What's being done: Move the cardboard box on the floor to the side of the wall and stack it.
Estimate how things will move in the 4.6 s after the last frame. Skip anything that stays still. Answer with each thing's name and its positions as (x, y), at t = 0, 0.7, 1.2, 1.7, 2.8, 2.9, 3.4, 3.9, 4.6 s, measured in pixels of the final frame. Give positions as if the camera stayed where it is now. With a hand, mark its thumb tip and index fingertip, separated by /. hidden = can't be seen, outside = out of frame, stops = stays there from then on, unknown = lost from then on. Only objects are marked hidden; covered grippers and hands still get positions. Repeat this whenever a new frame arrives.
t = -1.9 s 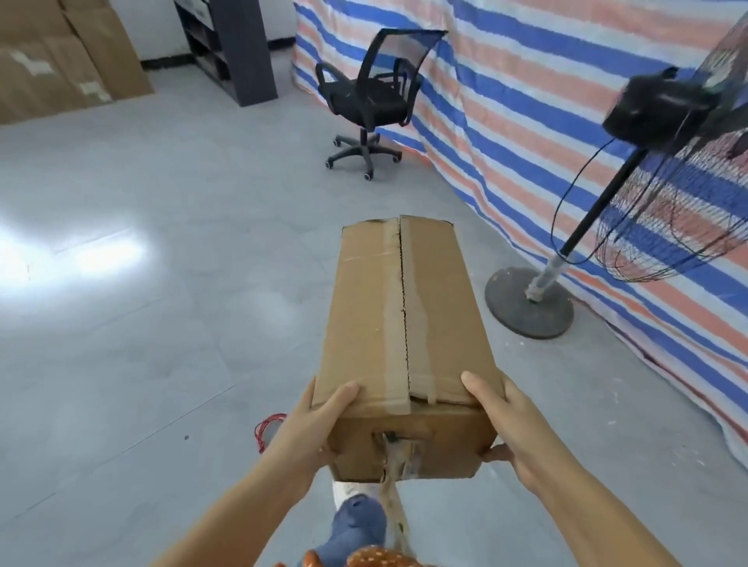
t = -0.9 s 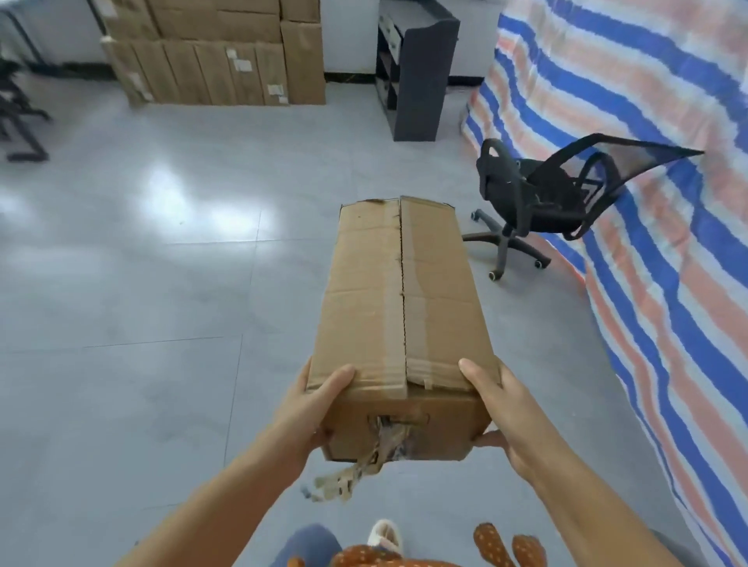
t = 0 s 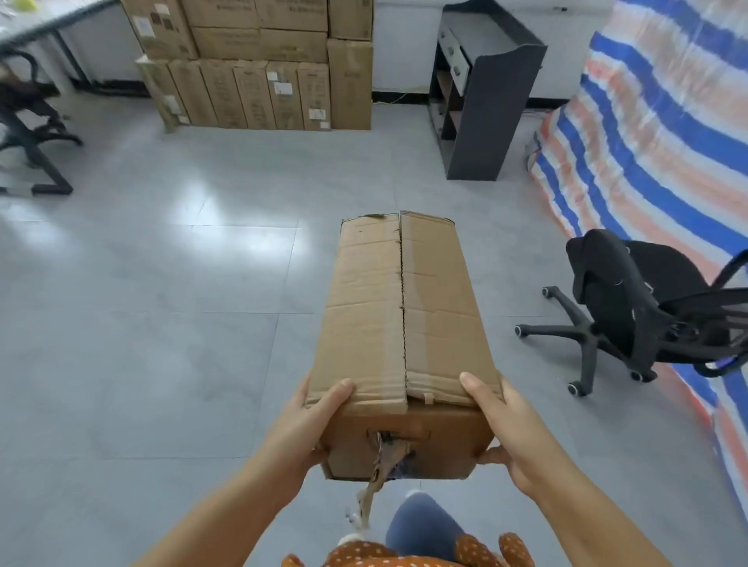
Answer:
long brown cardboard box with loose tape: (404, 345) (357, 134) (301, 62) (300, 24) outside outside outside outside outside
left hand: (351, 381)/(342, 367) (332, 136)/(327, 137) (276, 56)/(274, 59) (279, 15)/(277, 20) outside outside outside outside outside
right hand: (465, 373)/(463, 362) (389, 127)/(386, 129) (324, 55)/(325, 59) (318, 19)/(319, 22) outside outside outside outside outside

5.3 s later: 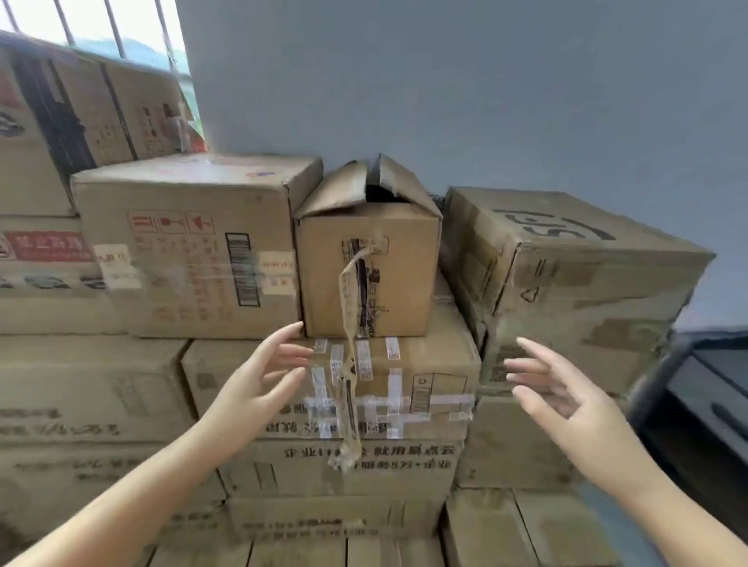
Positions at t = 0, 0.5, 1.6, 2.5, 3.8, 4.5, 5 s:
left hand: (302, 368)/(310, 323) outside outside unknown
right hand: (508, 390)/(506, 340) outside unknown

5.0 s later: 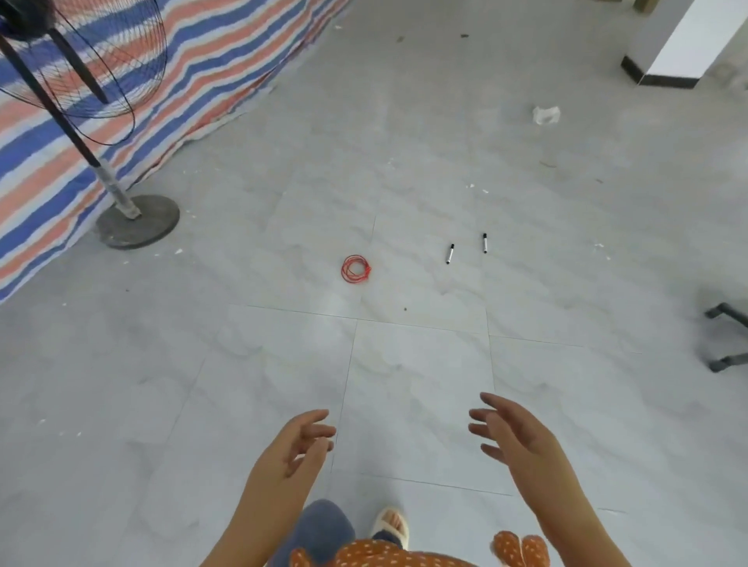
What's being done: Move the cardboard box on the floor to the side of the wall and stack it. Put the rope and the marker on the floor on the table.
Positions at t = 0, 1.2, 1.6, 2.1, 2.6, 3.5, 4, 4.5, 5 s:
coiled red rope: (355, 269) (355, 269) (355, 269) (352, 275) (391, 238) (425, 233) (416, 227) (391, 232) (391, 206)
white marker with black cap: (450, 254) (450, 254) (450, 254) (450, 254) (450, 254) (485, 240) (464, 231) (432, 238) (439, 201)
white marker with black cap: (485, 243) (485, 243) (485, 243) (485, 243) (485, 243) (483, 239) (463, 229) (428, 237) (434, 201)
left hand: (320, 445)/(339, 421) (375, 160)/(378, 150) (377, 216)/(376, 216) (357, 292)/(358, 284) (398, 236)/(397, 239) (431, 237)/(432, 236) (422, 229)/(422, 229) (393, 232)/(394, 233) (394, 204)/(393, 208)
right hand: (487, 418)/(475, 401) (443, 151)/(439, 146) (419, 207)/(415, 208) (416, 281)/(410, 272) (428, 252)/(426, 251) (482, 245)/(488, 243) (464, 236)/(463, 239) (430, 243)/(433, 246) (437, 207)/(436, 203)

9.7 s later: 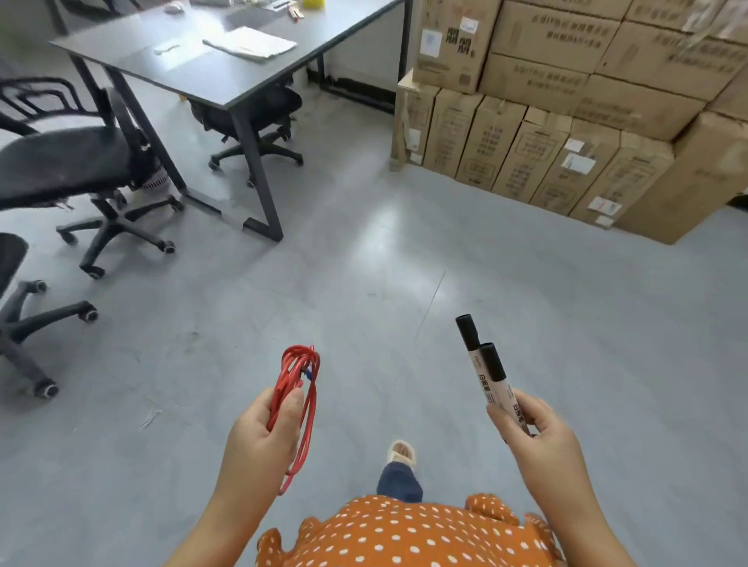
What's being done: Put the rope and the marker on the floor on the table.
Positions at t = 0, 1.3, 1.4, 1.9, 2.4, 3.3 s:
coiled red rope: (296, 412) (288, 35) (292, 20) outside outside (270, 30)
white marker with black cap: (503, 388) (359, 44) (362, 23) (365, 1) outside (285, 19)
white marker with black cap: (479, 364) (349, 40) (351, 19) outside outside (280, 15)
left hand: (294, 394)/(305, 415) (287, 30)/(290, 41) (291, 14)/(294, 24) outside outside (295, 40)/(287, 33)
right hand: (489, 414)/(486, 406) (355, 56)/(352, 45) (358, 34)/(354, 23) (363, 13)/outside outside (295, 18)/(285, 14)

